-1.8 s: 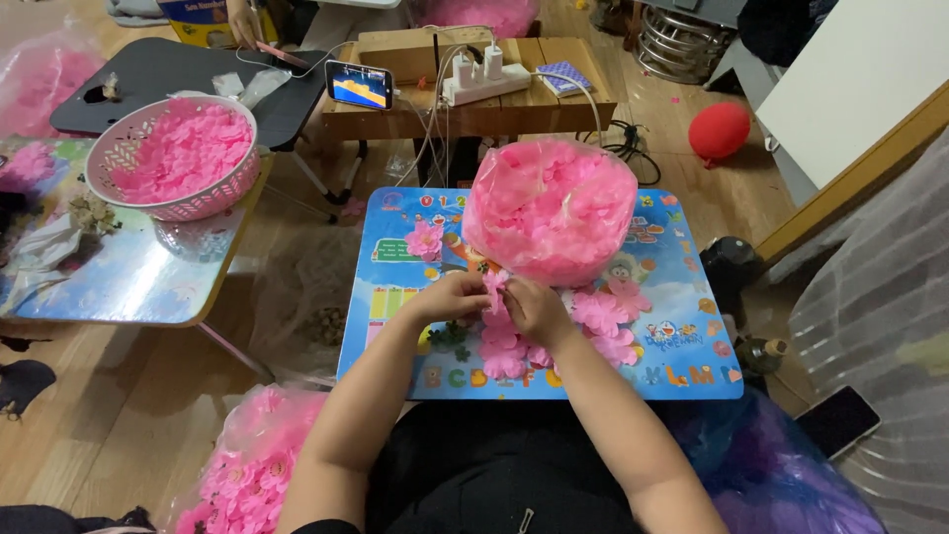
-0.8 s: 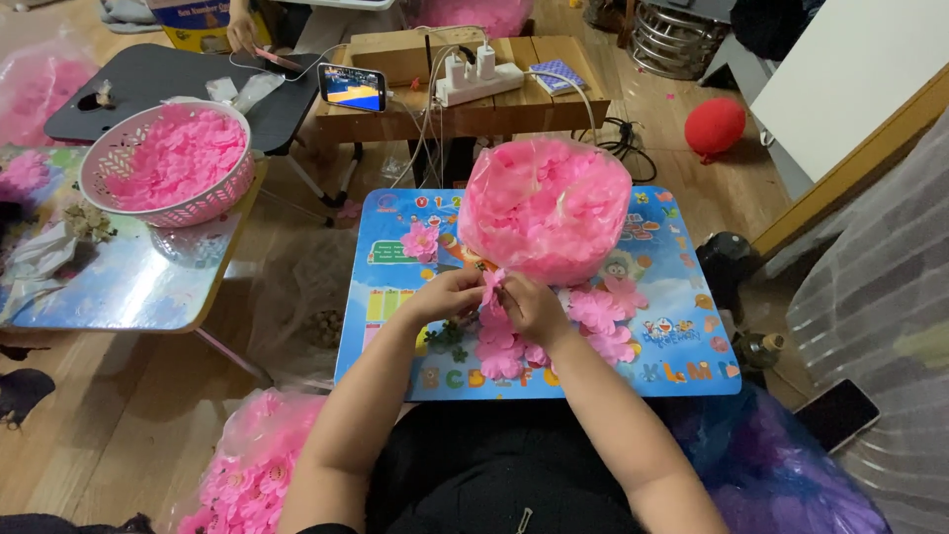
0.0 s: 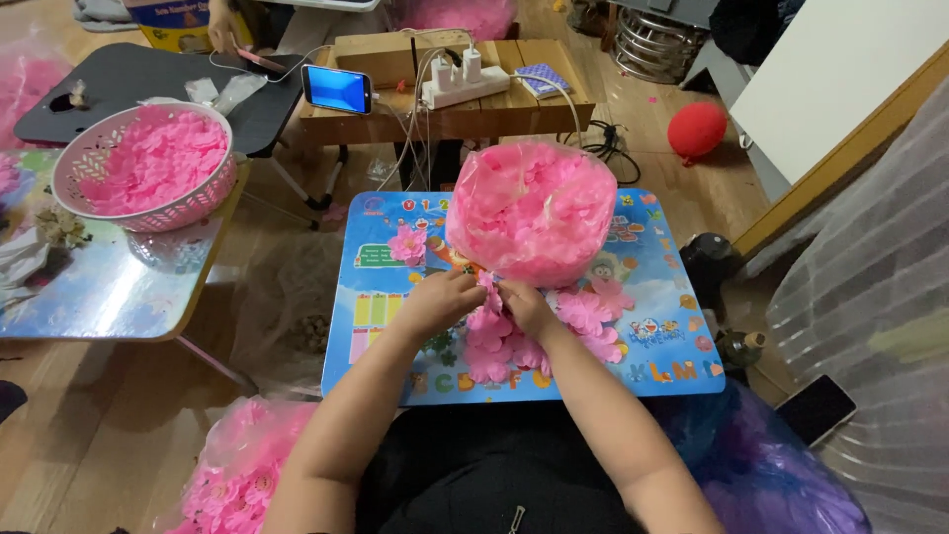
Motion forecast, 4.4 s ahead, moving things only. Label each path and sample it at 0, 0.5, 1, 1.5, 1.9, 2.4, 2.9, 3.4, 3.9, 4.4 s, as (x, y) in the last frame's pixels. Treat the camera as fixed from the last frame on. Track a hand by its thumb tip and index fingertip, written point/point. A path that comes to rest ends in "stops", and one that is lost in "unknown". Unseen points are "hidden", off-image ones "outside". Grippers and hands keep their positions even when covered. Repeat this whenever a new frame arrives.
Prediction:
pink fabric flower: (489, 291) (480, 294) (488, 290) (491, 284) (476, 299) (483, 295) (484, 279) (484, 278) (379, 228) (429, 241)
left hand: (479, 296)/(479, 296) (477, 304)/(471, 305) (481, 304)/(472, 292) (470, 290)/(472, 276) (473, 312)/(469, 310) (471, 302)/(475, 297) (479, 302)/(476, 271) (467, 286)/(474, 271) (361, 231)/(355, 222) (403, 248)/(393, 243)
right hand: (499, 293)/(497, 305) (489, 299)/(493, 307) (499, 292)/(501, 308) (507, 289)/(503, 299) (486, 303)/(493, 305) (489, 298)/(496, 310) (491, 286)/(502, 297) (500, 277)/(501, 262) stops

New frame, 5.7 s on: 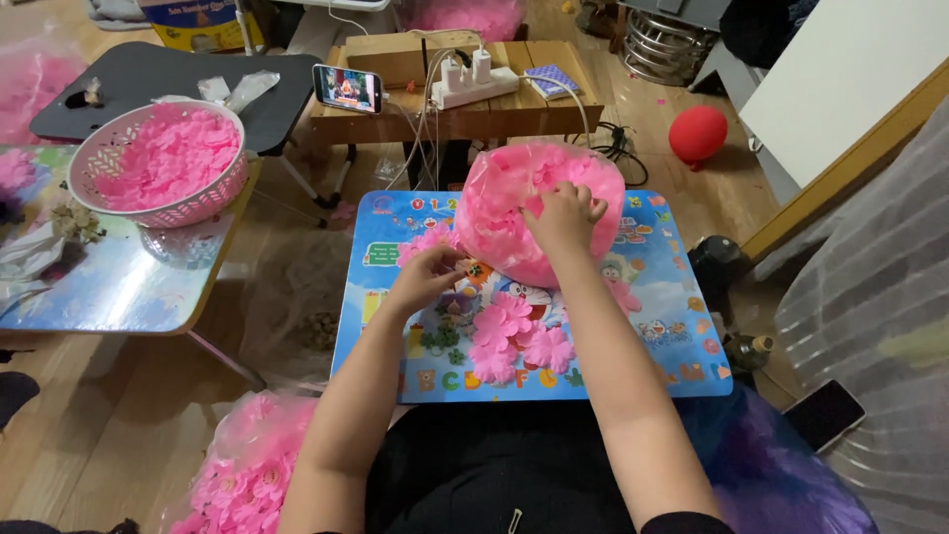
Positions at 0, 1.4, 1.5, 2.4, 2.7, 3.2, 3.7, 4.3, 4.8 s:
left hand: (463, 275)/(462, 260) (457, 285)/(451, 269) (459, 293)/(457, 273) (476, 285)/(471, 266) (477, 284)/(466, 269) (478, 290)/(467, 273) (479, 285)/(470, 268) (481, 281)/(469, 265) (485, 291)/(474, 273)
right hand: (525, 207)/(541, 202) (483, 283)/(484, 286) (487, 280)/(488, 283) (487, 289)/(488, 289) (487, 289)/(488, 291) (490, 289)/(492, 290) (492, 282)/(488, 268) (495, 279)/(494, 274) (492, 284)/(492, 278)

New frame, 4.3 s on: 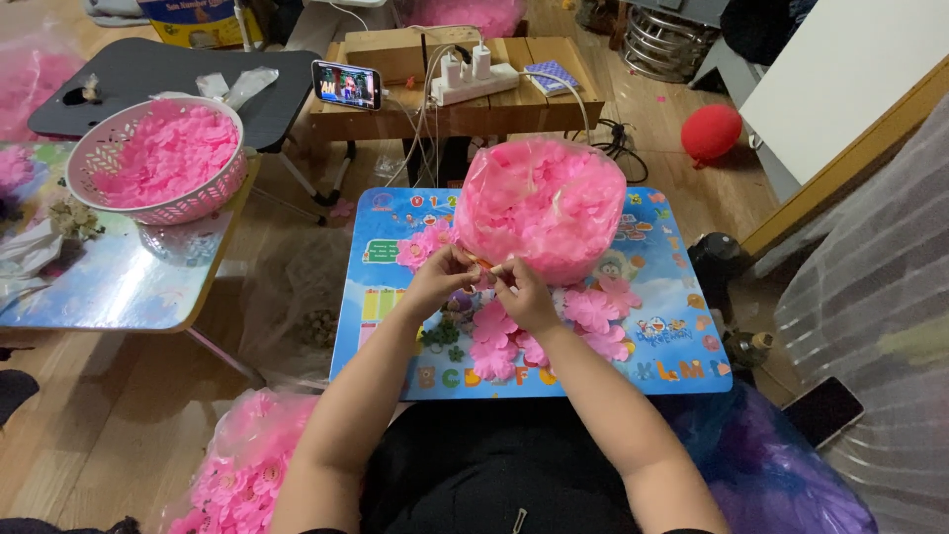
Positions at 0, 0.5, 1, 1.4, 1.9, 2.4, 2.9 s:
small pink flower center: (483, 276) (482, 277) (482, 276) (462, 262) (461, 258) (472, 283) (475, 265)
pink fabric petal layer: (495, 320) (495, 320) (495, 320) (492, 312) (496, 283) (497, 278) (505, 267)
left hand: (480, 280)/(469, 264) (485, 290)/(474, 272) (488, 290)/(486, 272) (470, 264)/(464, 257) (466, 266)/(464, 254) (483, 296)/(482, 283) (485, 283)/(482, 270)
right hand: (494, 278)/(494, 273) (492, 283)/(492, 277) (493, 286)/(490, 276) (489, 332)/(489, 301) (499, 293)/(495, 273) (501, 276)/(494, 271) (516, 265)/(512, 251)

